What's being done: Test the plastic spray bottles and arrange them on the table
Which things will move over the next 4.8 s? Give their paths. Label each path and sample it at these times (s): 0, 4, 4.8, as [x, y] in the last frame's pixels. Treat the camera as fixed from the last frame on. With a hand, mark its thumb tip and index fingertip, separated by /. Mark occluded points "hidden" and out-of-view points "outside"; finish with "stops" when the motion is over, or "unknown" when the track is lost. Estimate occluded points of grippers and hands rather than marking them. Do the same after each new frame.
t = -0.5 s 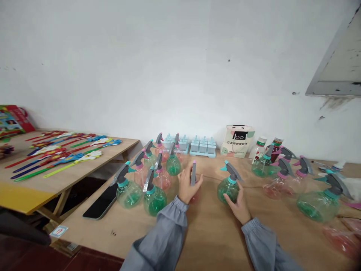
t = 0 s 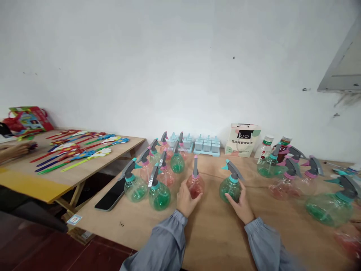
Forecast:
pink spray bottle: [195, 184] [199, 151] [199, 151]
green spray bottle with teal collar: [231, 187] hidden [210, 207]
pink spray bottle: [284, 186] [253, 182] [245, 184]
right hand: [227, 193]/[237, 180] [244, 187]/[264, 182] [238, 190]/[253, 182]

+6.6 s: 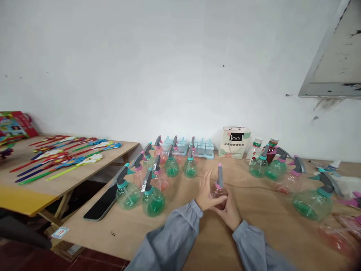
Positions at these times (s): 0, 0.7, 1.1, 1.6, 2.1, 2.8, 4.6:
pink spray bottle: [219, 196] [197, 200] [197, 206] [199, 206] [199, 205] [201, 208] [184, 179]
green spray bottle with teal collar: [258, 166] [259, 167] [259, 165] [257, 162] [252, 165] [227, 197] [226, 198]
left hand: [222, 194]/[212, 172] [204, 189]/[204, 184] [201, 186]/[202, 193] [203, 187]/[202, 187] [201, 187]/[202, 187] [201, 185]/[202, 187] [196, 178]/[182, 168]

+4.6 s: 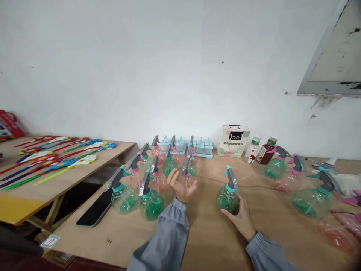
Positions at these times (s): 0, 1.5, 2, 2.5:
green spray bottle with teal collar: [228, 198] [202, 225] stops
pink spray bottle: [337, 234] [337, 234] [282, 217] [244, 205]
left hand: [197, 179]/[183, 168] [199, 191]/[206, 182] [199, 190]/[202, 183] [195, 190]/[198, 185]

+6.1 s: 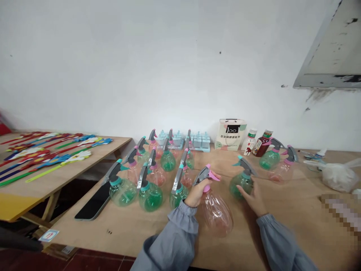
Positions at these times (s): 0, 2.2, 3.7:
pink spray bottle: [215, 212] [213, 211] [208, 154]
green spray bottle with teal collar: [241, 184] [237, 187] [234, 188]
left hand: [213, 180]/[216, 179] [213, 185]/[216, 182] [212, 158]/[201, 149]
right hand: [236, 185]/[245, 175] [235, 188]/[242, 177] [232, 190]/[238, 179]

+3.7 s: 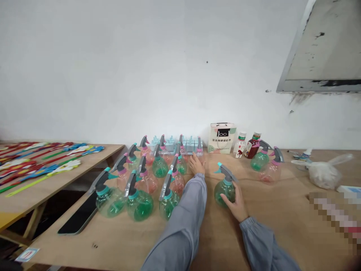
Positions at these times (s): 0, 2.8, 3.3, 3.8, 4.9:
pink spray bottle: [200, 159] [193, 159] stops
green spray bottle with teal collar: [225, 191] [207, 218] [208, 216] [208, 215] hidden
pink spray bottle: [271, 171] [235, 192] stops
left hand: [204, 162]/[193, 153] [202, 187]/[205, 182] [199, 186]/[201, 182] [200, 186]/[202, 183] unknown

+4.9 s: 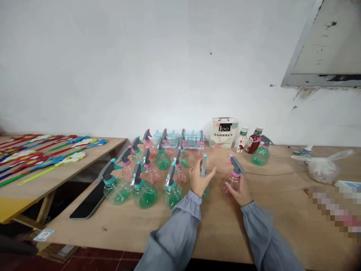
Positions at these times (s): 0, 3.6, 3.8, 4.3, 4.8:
pink spray bottle: [233, 183] hidden [210, 205] [210, 202] [209, 207]
green spray bottle with pink collar: [260, 155] [232, 184] stops

